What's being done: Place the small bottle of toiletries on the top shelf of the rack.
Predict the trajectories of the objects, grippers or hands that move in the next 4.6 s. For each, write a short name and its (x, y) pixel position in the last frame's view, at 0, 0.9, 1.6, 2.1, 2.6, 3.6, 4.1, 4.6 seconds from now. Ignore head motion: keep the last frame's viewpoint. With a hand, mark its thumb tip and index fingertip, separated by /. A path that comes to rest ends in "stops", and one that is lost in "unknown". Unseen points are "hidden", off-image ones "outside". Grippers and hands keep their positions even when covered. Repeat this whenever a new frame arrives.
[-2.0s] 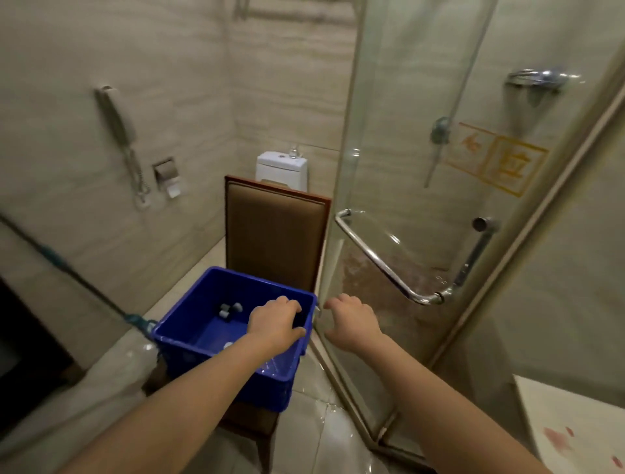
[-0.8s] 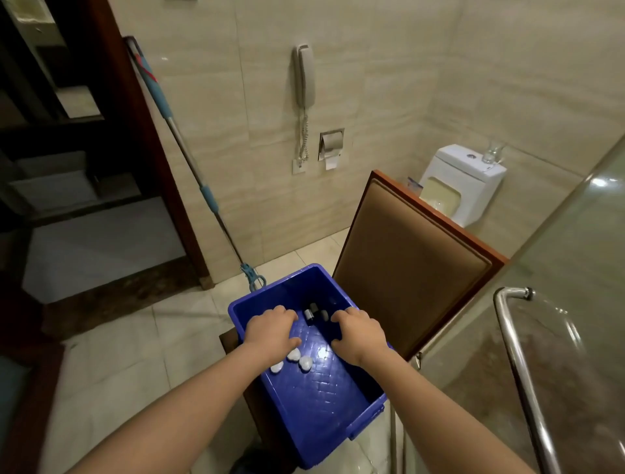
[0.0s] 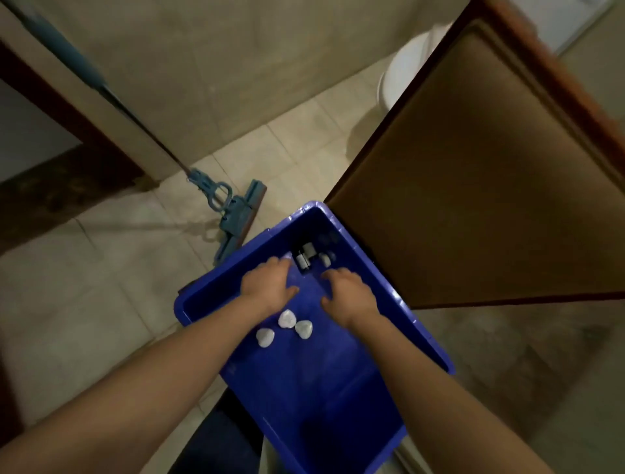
small dark toiletry bottle: (302, 261) (297, 261) (291, 283) (299, 288) (318, 304) outside outside hidden
small dark toiletry bottle: (310, 250) (306, 251) (300, 275) (323, 300) (351, 329) outside outside hidden
left hand: (299, 284)/(290, 260) (294, 263)/(288, 254) (287, 270)/(288, 275) (303, 273)/(303, 279) (333, 284)/(327, 294) outside outside unknown
right hand: (322, 295)/(325, 273) (303, 258)/(298, 254) (297, 272)/(301, 270) (321, 281)/(313, 289) (348, 302)/(345, 311) outside outside unknown

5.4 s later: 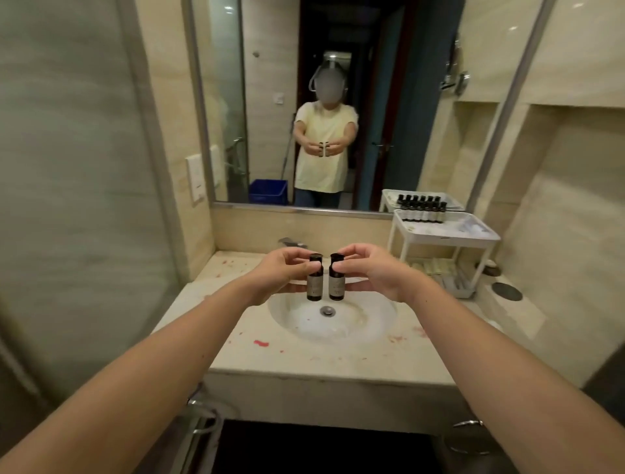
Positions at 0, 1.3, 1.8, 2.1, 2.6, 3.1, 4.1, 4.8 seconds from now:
small dark toiletry bottle: (314, 279) (430, 222) (454, 207) (456, 201) (456, 198) (449, 207) (446, 212) (446, 212)
small dark toiletry bottle: (336, 279) (448, 227) (470, 209) (470, 202) (466, 199) (456, 209) stops
left hand: (320, 264)/(320, 259) (435, 215)/(438, 212) (458, 202)/(458, 198) (460, 196)/(458, 193) (460, 196)/(457, 191) (453, 205)/(452, 198) (444, 208)/(441, 196) (387, 232)/(380, 217)
right hand: (332, 268)/(333, 258) (447, 220)/(450, 215) (468, 204)/(469, 199) (468, 197)/(469, 192) (464, 197)/(466, 191) (454, 209)/(457, 200) (459, 207)/(455, 196) (408, 227)/(401, 215)

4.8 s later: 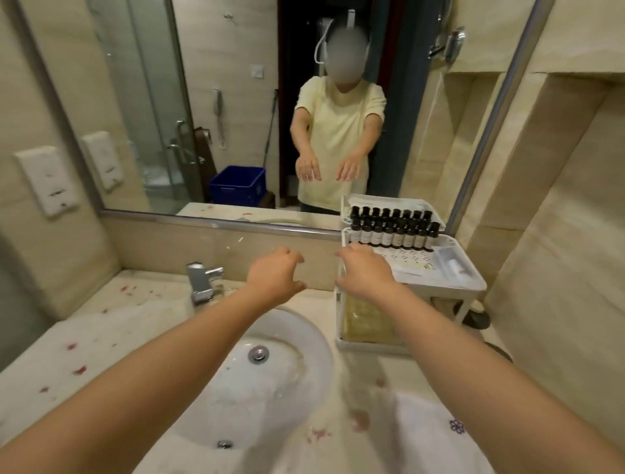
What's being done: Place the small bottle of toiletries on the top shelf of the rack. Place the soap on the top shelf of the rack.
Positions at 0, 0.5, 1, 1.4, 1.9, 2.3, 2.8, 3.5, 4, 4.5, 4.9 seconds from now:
left hand: (308, 280)/(304, 254) (178, 359)/(170, 327) outside outside unknown
right hand: (341, 274)/(337, 251) (213, 350)/(210, 317) outside outside unknown

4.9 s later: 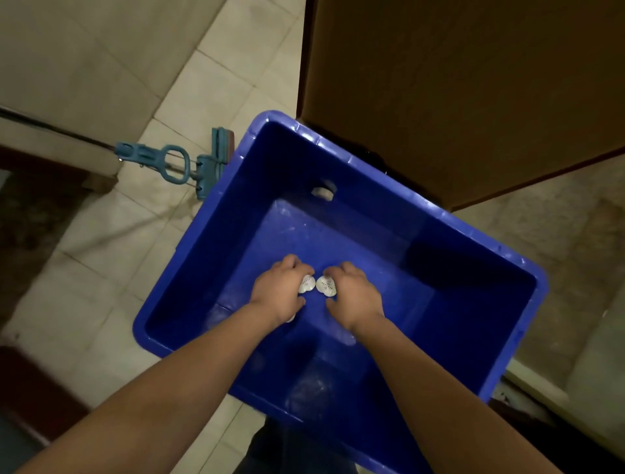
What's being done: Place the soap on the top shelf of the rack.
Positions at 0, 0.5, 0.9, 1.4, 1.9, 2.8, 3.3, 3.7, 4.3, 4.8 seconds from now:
white heart-shaped soap: (307, 283) (303, 275) (303, 292) (303, 290) (305, 292) outside outside hidden hidden hidden
white heart-shaped soap: (326, 285) (331, 280) (332, 297) (333, 295) (337, 297) outside hidden hidden hidden hidden
left hand: (301, 297)/(310, 272) (308, 274)/(300, 264) (301, 270)/(292, 264) (307, 299)/(294, 273) (298, 303)/(304, 282) outside/(387, 467) outside unknown
right hand: (335, 294)/(327, 275) (328, 280)/(337, 270) (337, 276)/(347, 269) (342, 302)/(342, 286) (343, 309)/(343, 294) outside outside unknown

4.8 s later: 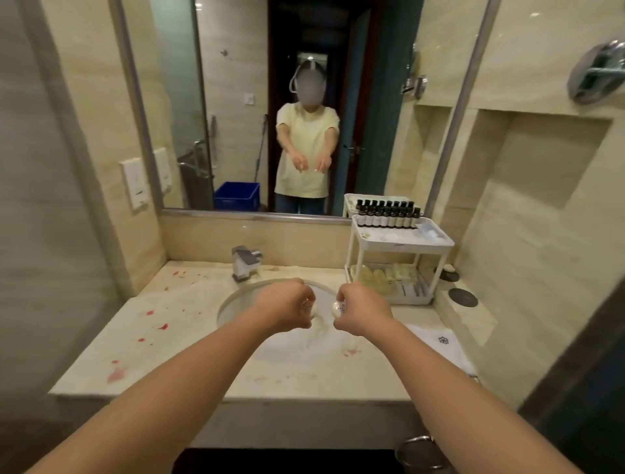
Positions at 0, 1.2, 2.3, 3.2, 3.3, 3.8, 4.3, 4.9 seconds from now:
white heart-shaped soap: (309, 309) (371, 217) hidden hidden (364, 225) (364, 225) hidden hidden
white heart-shaped soap: (338, 309) (387, 217) (372, 224) (376, 225) (376, 225) (376, 225) hidden hidden
left hand: (311, 317)/(313, 299) (373, 224)/(371, 213) (366, 228)/(363, 224) (339, 224)/(336, 217) (328, 230)/(323, 222) (242, 282)/(234, 271) (109, 407)/(91, 394) outside
right hand: (340, 318)/(339, 301) (386, 222)/(385, 213) (374, 227)/(373, 224) (352, 223)/(348, 216) (340, 226)/(336, 219) (263, 275)/(252, 264) (139, 381)/(121, 365) outside

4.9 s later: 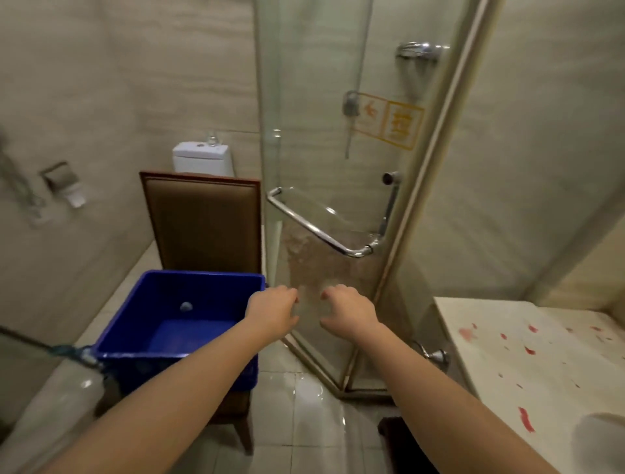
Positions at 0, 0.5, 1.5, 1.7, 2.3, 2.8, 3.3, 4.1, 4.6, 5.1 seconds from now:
white heart-shaped soap: hidden hidden (180, 359) (180, 359) (180, 359) (180, 366) (177, 335) (167, 331) (169, 335) (176, 334)
white heart-shaped soap: (186, 307) (186, 307) (186, 307) (186, 307) (186, 307) (186, 307) (186, 307) (184, 316) (187, 329) (196, 334)
left hand: (300, 311)/(299, 294) (230, 300)/(221, 284) (180, 320)/(173, 315) (171, 325)/(165, 322) (177, 354)/(180, 349) (176, 364)/(182, 361) (180, 330)/(178, 333) (169, 326)/(169, 326) (167, 333)/(171, 330) (182, 335)/(175, 332)
right hand: (323, 314)/(323, 294) (256, 291)/(247, 274) (207, 302)/(201, 295) (199, 312)/(195, 305) (197, 338)/(197, 335) (202, 344)/(200, 342) (192, 319)/(191, 307) (188, 312)/(182, 308) (191, 323)/(186, 319) (198, 330)/(196, 325)

